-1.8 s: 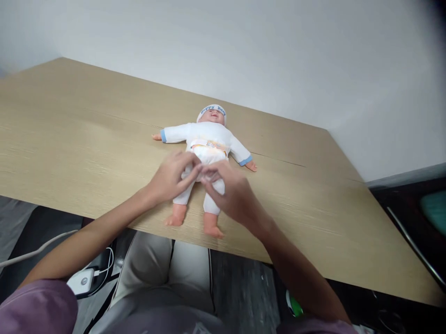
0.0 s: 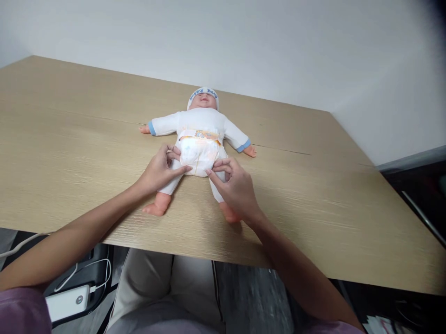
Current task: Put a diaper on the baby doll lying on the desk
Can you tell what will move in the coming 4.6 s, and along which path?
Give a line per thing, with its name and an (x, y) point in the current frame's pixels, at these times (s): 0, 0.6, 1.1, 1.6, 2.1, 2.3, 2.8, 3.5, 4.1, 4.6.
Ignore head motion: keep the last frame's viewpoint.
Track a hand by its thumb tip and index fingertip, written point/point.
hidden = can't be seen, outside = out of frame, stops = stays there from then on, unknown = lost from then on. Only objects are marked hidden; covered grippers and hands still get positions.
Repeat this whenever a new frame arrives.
baby doll in white outfit: (201, 138) (201, 138) (201, 138) (201, 138) (201, 138) (201, 138) (201, 138) (201, 138) (199, 138) (217, 170)
left hand: (192, 169)/(178, 155) (193, 168)/(183, 168) (192, 164)/(188, 162) (193, 164)/(192, 165) (192, 158)/(193, 159) (194, 163)/(194, 159) (190, 163)/(190, 159) (178, 162)/(176, 153) (174, 132)/(165, 119) (176, 156)/(160, 148)
right hand: (208, 169)/(213, 170) (207, 169)/(211, 172) (202, 172)/(205, 173) (200, 174)/(202, 177) (203, 169)/(202, 166) (204, 169)/(206, 173) (203, 170)/(205, 169) (216, 181)/(216, 169) (224, 138)/(231, 130) (244, 145)/(242, 137)

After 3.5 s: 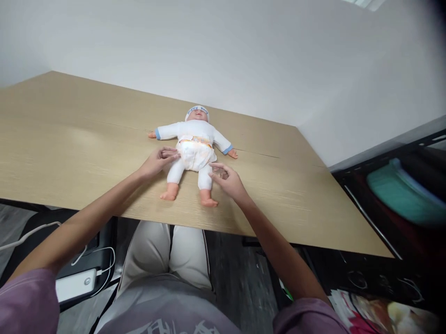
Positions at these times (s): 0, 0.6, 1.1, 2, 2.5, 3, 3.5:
baby doll in white outfit: (194, 144) (195, 142) (208, 163) (181, 291) (190, 299) (191, 297) (184, 302)
white disposable diaper: (194, 155) (194, 155) (194, 155) (194, 155) (202, 298) (205, 294) (200, 315)
left hand: (180, 156)/(178, 152) (175, 137)/(168, 127) (179, 153)/(166, 147) outside/(135, 309) (180, 314)/(194, 292) (201, 300)/(200, 299) outside
right hand: (208, 173)/(208, 165) (214, 143)/(219, 137) (227, 146)/(226, 141) (195, 252)/(192, 243) (206, 273)/(203, 271) (209, 256)/(208, 258) (192, 288)/(188, 280)

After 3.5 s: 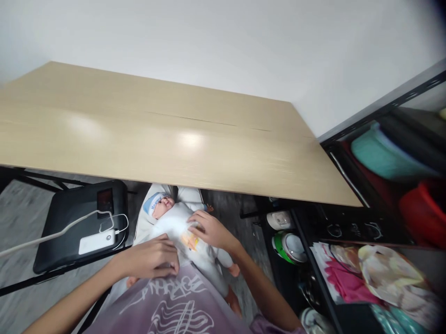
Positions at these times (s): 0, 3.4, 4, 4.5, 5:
baby doll in white outfit: (185, 238) (175, 238) (170, 246) (196, 213) (193, 185)
white disposable diaper: (197, 248) (193, 190) stops
left hand: (177, 273)/(175, 276) (193, 260)/(201, 241) (146, 253)/(142, 237) (161, 205)/(160, 192) (166, 168)/(157, 158)
right hand: (190, 228)/(187, 225) (179, 209)/(178, 202) (174, 210)/(171, 202) (221, 189)/(222, 183) (222, 174)/(225, 168)

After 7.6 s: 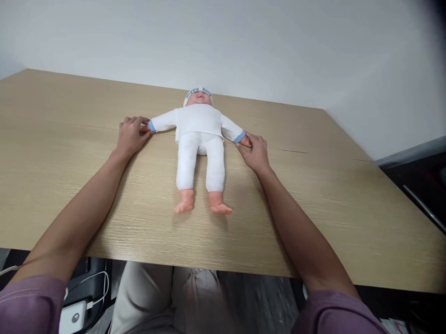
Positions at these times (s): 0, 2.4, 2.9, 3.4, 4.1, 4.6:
right hand: (237, 144)/(242, 132) outside outside outside/(214, 333) (220, 297)/(221, 285) (218, 294)/(222, 278)

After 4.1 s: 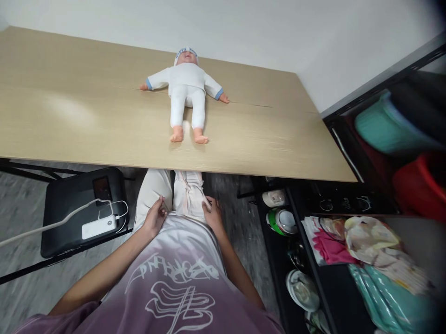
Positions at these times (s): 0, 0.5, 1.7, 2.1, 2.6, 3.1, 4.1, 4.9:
left hand: (165, 194)/(163, 199) (168, 198)/(169, 203) (170, 215)/(169, 224) (174, 226)/(173, 237) (173, 225)/(175, 235) (174, 221)/(171, 231) (176, 186)/(174, 192) (189, 187)/(182, 190)
right hand: (204, 202)/(205, 199) (203, 203)/(207, 196) (197, 219)/(196, 222) (189, 225)/(185, 231) (185, 224)/(181, 228) (183, 216)/(177, 221) (205, 197)/(208, 195) (197, 189)/(198, 192)

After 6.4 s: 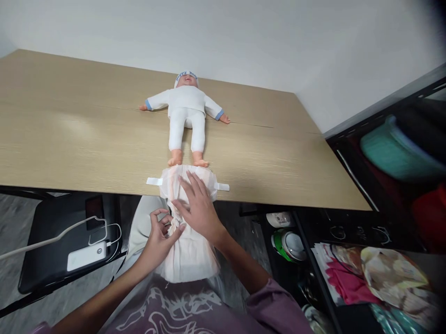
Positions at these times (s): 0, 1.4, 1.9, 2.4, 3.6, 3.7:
baby doll in white outfit: (187, 109) (186, 106) (186, 100) (185, 100) (185, 112) (185, 111)
white disposable diaper: (190, 223) (189, 202) (188, 153) hidden (184, 142) (184, 142)
left hand: (183, 224)/(168, 213) (203, 131)/(202, 132) (202, 106)/(210, 95) (201, 113)/(206, 100) (154, 149)/(175, 147) (163, 147)/(175, 149)
right hand: (175, 201)/(179, 179) (169, 179)/(172, 160) (169, 135)/(173, 122) unknown

